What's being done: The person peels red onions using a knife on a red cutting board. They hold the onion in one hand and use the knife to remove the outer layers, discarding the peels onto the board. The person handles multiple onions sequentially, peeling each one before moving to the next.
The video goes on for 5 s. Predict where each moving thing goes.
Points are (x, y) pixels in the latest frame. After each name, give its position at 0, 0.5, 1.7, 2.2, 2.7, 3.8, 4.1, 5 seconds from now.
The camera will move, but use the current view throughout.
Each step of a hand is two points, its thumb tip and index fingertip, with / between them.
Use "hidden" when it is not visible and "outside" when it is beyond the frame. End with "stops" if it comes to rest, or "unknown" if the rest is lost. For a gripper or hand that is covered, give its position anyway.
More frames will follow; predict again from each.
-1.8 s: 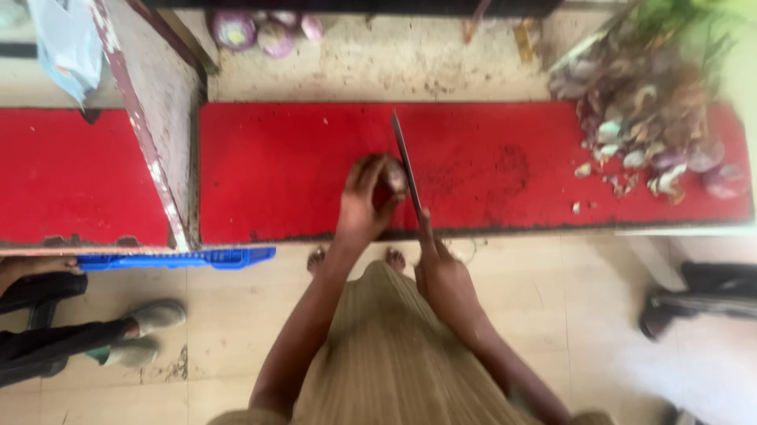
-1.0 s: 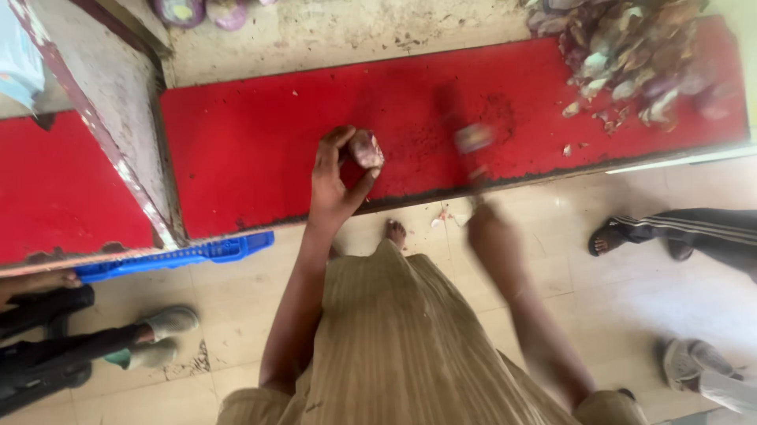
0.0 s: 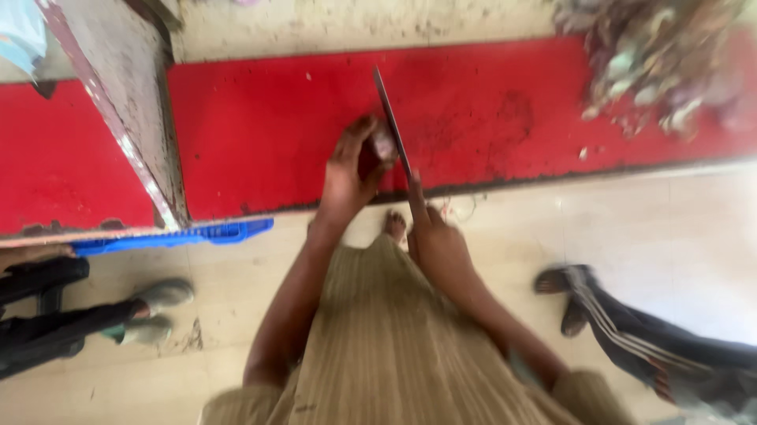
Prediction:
red onion: (382, 143) (385, 143) (361, 154) (366, 153) (372, 156) (342, 164) (375, 182) (385, 195)
long steel knife: (396, 136) (394, 138) (371, 133) (377, 133) (382, 138) (506, 119) (404, 130) (387, 156)
left hand: (389, 161)/(374, 119) (391, 165)/(370, 124) (372, 174)/(351, 127) (375, 175)/(353, 128) (382, 171)/(363, 133) (317, 189)/(327, 118) (365, 219)/(374, 138) (387, 218)/(389, 156)
right hand: (416, 232)/(421, 176) (403, 222)/(416, 177) (397, 217)/(407, 168) (407, 232)/(409, 181) (411, 234)/(408, 178) (504, 176)/(502, 173) (419, 224)/(443, 206) (422, 222)/(416, 202)

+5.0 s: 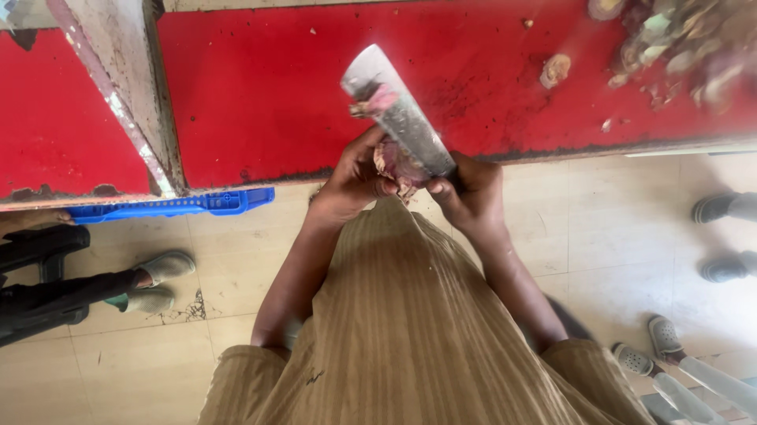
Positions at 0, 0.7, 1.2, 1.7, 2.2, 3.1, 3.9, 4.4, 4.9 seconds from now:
red onion: (399, 163) (407, 153) (393, 116) (409, 157) (391, 113) (405, 147) (405, 120) (410, 133) (420, 138)
long steel knife: (405, 118) (381, 114) (349, 205) (383, 117) (346, 202) (406, 87) (475, 24) (411, 65) (426, 68)
left hand: (400, 187)/(404, 120) (388, 157)/(408, 133) (368, 129)/(385, 91) (389, 170)/(401, 123) (361, 120)/(382, 96) (393, 175)/(403, 125) (389, 157)/(408, 82) (389, 153)/(410, 101) (410, 171)/(418, 109)
right hand: (442, 191)/(432, 170) (419, 178)/(447, 156) (403, 206)/(429, 192) (419, 180)/(443, 160) (401, 197)/(432, 189) (430, 164)/(449, 164) (475, 99)/(483, 95) (413, 153)/(439, 142) (441, 153)/(444, 140)

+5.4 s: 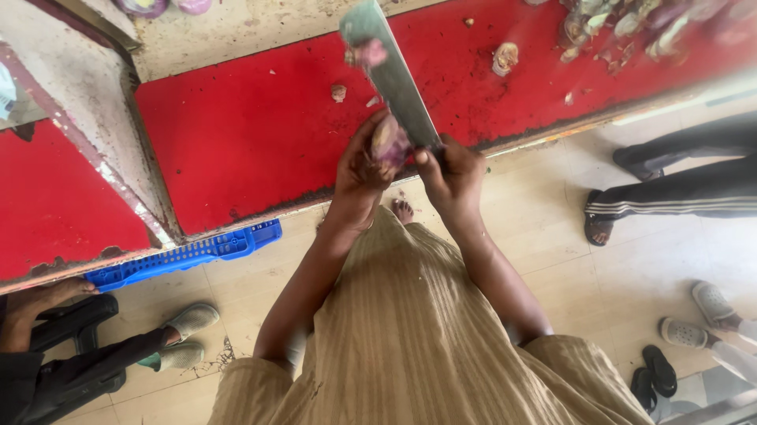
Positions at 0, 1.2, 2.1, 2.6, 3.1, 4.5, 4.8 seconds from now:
red onion: (389, 142) hidden (406, 156) (373, 168) (358, 124) (377, 145) (359, 139)
long steel knife: (399, 85) (380, 96) (440, 89) (350, 108) (353, 166) (440, 97) (476, 81)
left hand: (396, 176)/(381, 117) (401, 132)/(420, 74) (404, 178)/(389, 121) (384, 197)/(360, 140) (373, 151)/(364, 126) (392, 171)/(367, 116) (383, 169)/(350, 117)
right hand: (418, 155)/(419, 164) (387, 144)/(385, 153) (440, 156)/(460, 149) (388, 188)/(395, 167) (398, 200)/(407, 197) (439, 152)/(445, 173) (436, 143)/(468, 146)

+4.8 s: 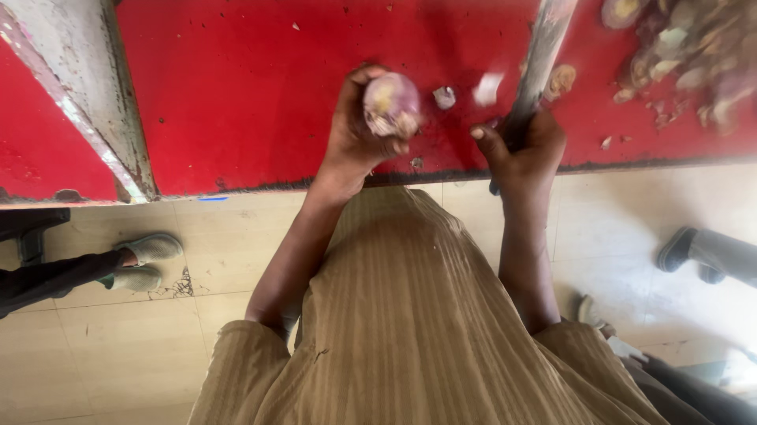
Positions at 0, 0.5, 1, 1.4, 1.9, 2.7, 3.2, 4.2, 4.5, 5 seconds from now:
red onion: (392, 105) (411, 139) (415, 142) (393, 118) (405, 132) (392, 129) (416, 134) (434, 60) (435, 93) (436, 137)
long steel knife: (538, 68) (421, 80) (480, 77) (474, 62) (480, 63) (388, 40) (442, 27) (607, 86) (551, 96) (463, 78)
left hand: (412, 145)/(385, 76) (434, 195)/(414, 105) (431, 180)/(423, 105) (397, 159)/(389, 79) (405, 175)/(408, 94) (386, 158)/(390, 99) (393, 151)/(425, 105) (424, 78)/(447, 23) (407, 106)/(446, 62) (408, 151)/(450, 104)
right hand: (477, 129)/(504, 138) (420, 166)/(440, 146) (454, 152)/(458, 155) (442, 138)/(472, 124) (445, 158)/(471, 126) (419, 136)/(419, 126) (450, 136)/(446, 131) (557, 104)/(572, 108) (518, 148)/(516, 156) (444, 154)/(472, 141)

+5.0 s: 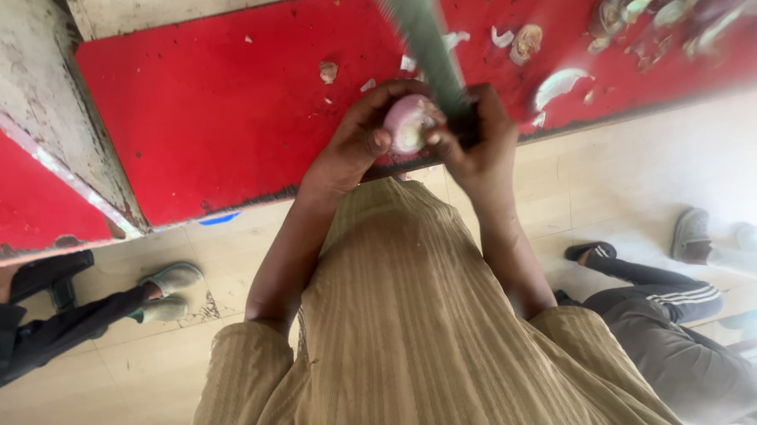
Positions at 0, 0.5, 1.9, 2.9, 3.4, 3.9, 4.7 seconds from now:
red onion: (410, 124) (396, 117) (323, 100) (363, 117) (381, 117) (400, 96) (384, 118)
long steel knife: (431, 57) (479, 50) (410, 135) (368, 98) (361, 81) (414, 69) (397, 87)
left hand: (380, 143)/(423, 87) (358, 90)/(415, 84) (296, 110)/(316, 66) (403, 147)/(354, 88) (400, 140)/(365, 93) (410, 120)/(395, 74) (389, 138)/(375, 87)
right hand: (422, 140)/(454, 121) (483, 89)/(477, 112) (454, 194)/(464, 206) (408, 180)/(415, 171) (408, 178)/(409, 164) (431, 161)/(438, 108) (435, 190)/(441, 126)

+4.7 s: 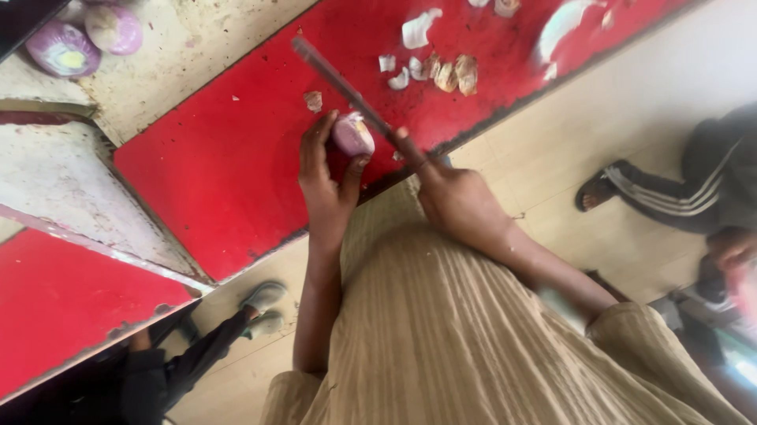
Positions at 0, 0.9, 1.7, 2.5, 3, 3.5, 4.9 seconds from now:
red onion: (352, 136) (352, 129) (358, 141) (332, 124) (326, 128) (325, 136) (354, 139)
long steel knife: (357, 102) (354, 112) (481, 63) (394, 112) (412, 149) (415, 157) (426, 176)
left hand: (365, 152)/(333, 111) (364, 139)/(331, 107) (376, 160)/(340, 116) (297, 137)/(345, 111) (296, 144)/(329, 97) (306, 140)/(325, 103) (340, 155)/(337, 89)
right hand: (427, 188)/(410, 127) (425, 197)/(394, 148) (496, 128)/(509, 83) (450, 160)/(453, 167) (471, 188)/(477, 188) (475, 199)/(483, 199) (474, 205)/(477, 211)

